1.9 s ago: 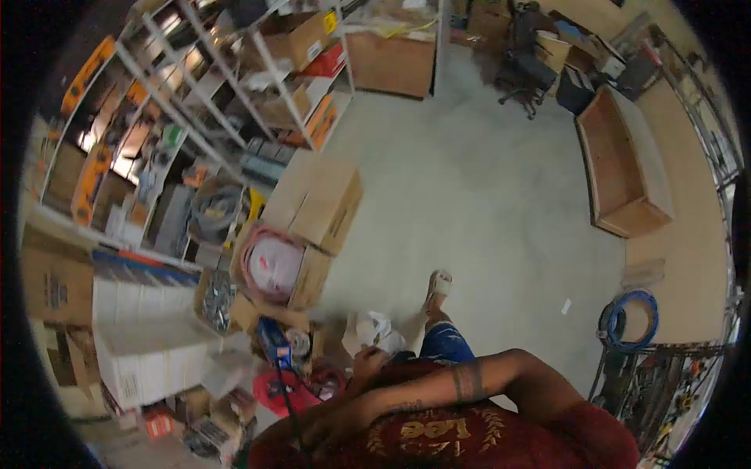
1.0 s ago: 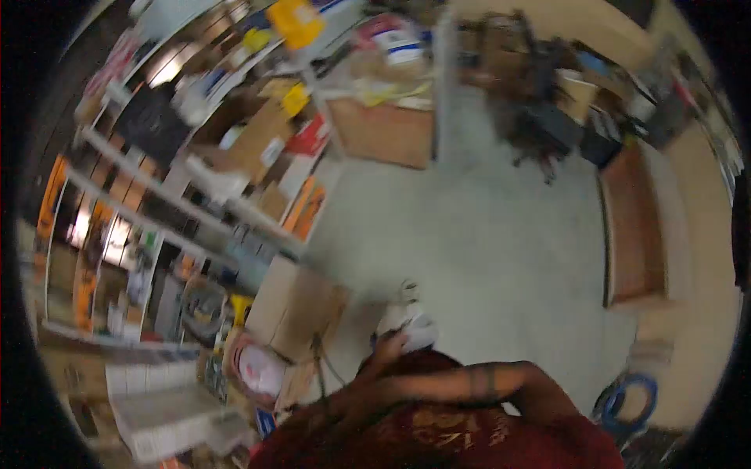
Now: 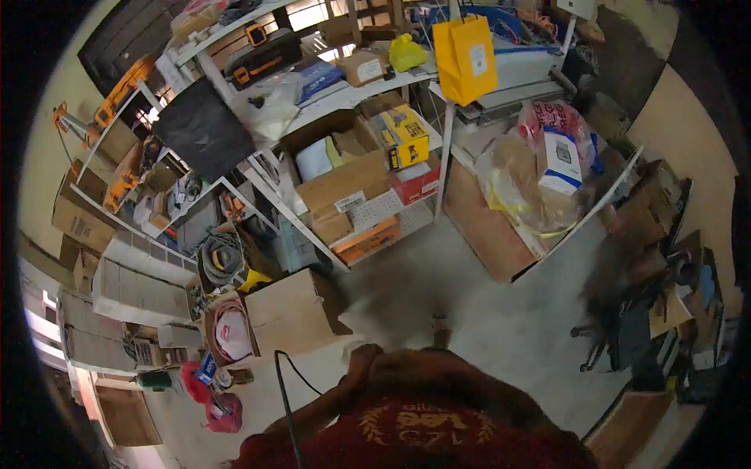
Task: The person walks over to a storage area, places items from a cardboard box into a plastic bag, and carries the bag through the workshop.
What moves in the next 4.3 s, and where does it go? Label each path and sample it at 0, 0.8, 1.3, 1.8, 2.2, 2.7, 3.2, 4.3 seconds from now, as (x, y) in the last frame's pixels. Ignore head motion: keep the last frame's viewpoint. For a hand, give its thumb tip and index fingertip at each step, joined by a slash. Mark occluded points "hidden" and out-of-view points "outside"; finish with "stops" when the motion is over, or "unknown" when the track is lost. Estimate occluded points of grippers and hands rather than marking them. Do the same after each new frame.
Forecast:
white plastic bag: (364, 328) (413, 328) (400, 335) (348, 389) (333, 428) (313, 452) (233, 452) outside
left hand: (383, 368)/(382, 356) (397, 357)/(398, 350) (405, 365)/(406, 362) (356, 406)/(364, 405) (340, 437)/(345, 434) (319, 459)/(326, 458) (243, 461)/(248, 458) outside
right hand: (392, 366)/(387, 367) (482, 260)/(484, 264) (470, 297)/(472, 296) (416, 328)/(418, 325) (360, 378)/(361, 372) (303, 397)/(305, 390) (248, 381)/(250, 377) (192, 426)/(194, 424)

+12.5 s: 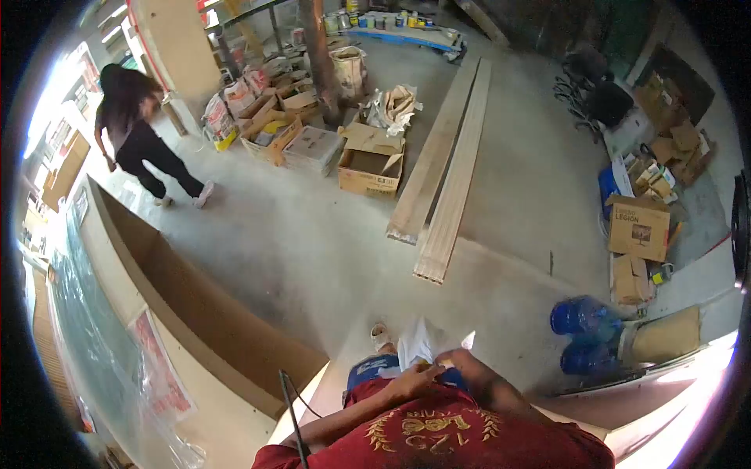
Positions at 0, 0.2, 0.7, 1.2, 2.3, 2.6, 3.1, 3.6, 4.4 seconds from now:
white plastic bag: (421, 346) (421, 306) (370, 275) (363, 208) (219, 166) (210, 162) (189, 133) (174, 133) (128, 153)
left hand: (438, 376)/(440, 372) (419, 331)/(421, 335) (368, 241)/(370, 249) (347, 203)/(352, 210) (211, 148)/(218, 151) (198, 144)/(203, 145) (178, 115)/(184, 116) (162, 125)/(167, 124) (113, 121)/(116, 122)
right hand: (441, 370)/(437, 365) (422, 334)/(423, 329) (370, 277)/(369, 275) (356, 228)/(353, 219) (231, 189)/(229, 185) (223, 180)/(222, 182) (200, 150)/(199, 154) (180, 144)/(181, 146) (129, 150)/(131, 154)

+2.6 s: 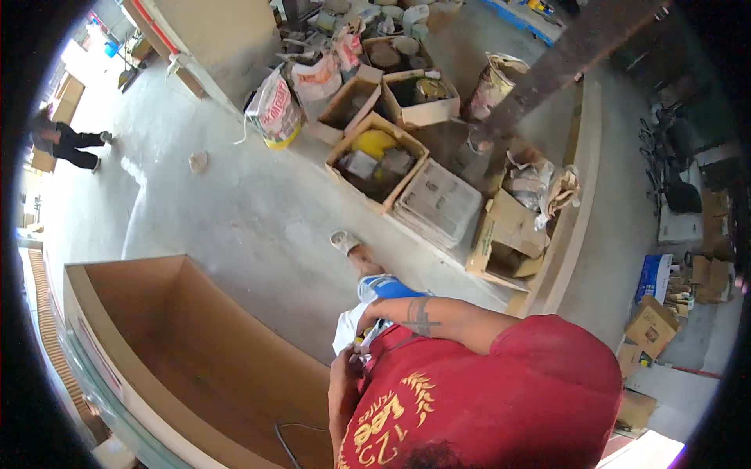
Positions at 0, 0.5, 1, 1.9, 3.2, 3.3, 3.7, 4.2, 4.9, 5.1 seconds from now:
white plastic bag: (351, 327) (264, 230) (214, 198) (119, 174) (57, 209) (48, 212) (50, 220) (57, 245) (43, 270) (39, 270)
left hand: (349, 344)/(366, 351) (251, 245)/(270, 251) (187, 205)/(199, 207) (76, 149)/(82, 147) unknown
right hand: (363, 331)/(351, 319) (293, 257)/(283, 248) (233, 219)/(231, 209) (119, 173)/(123, 176) (54, 201)/(59, 201) (45, 204)/(50, 205) (49, 220)/(51, 223) (55, 241)/(57, 244) (43, 270)/(44, 270) (39, 267)/(40, 271)

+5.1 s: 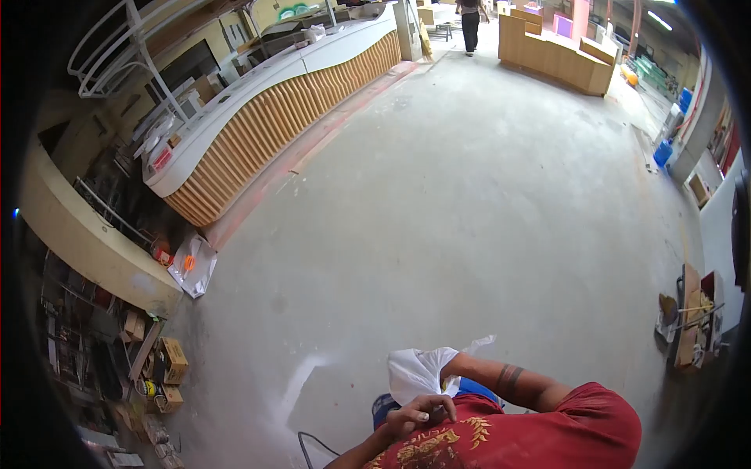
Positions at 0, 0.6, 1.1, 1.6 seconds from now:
white plastic bag: (419, 373) (418, 211) (408, 140) (401, 77)
left hand: (424, 420)/(453, 419) (392, 168)/(414, 180) (401, 84)/(411, 94) (392, 51)/(403, 57)
right hand: (431, 383)/(418, 374) (417, 217)/(414, 215) (406, 137)/(407, 136) (401, 77)/(399, 80)

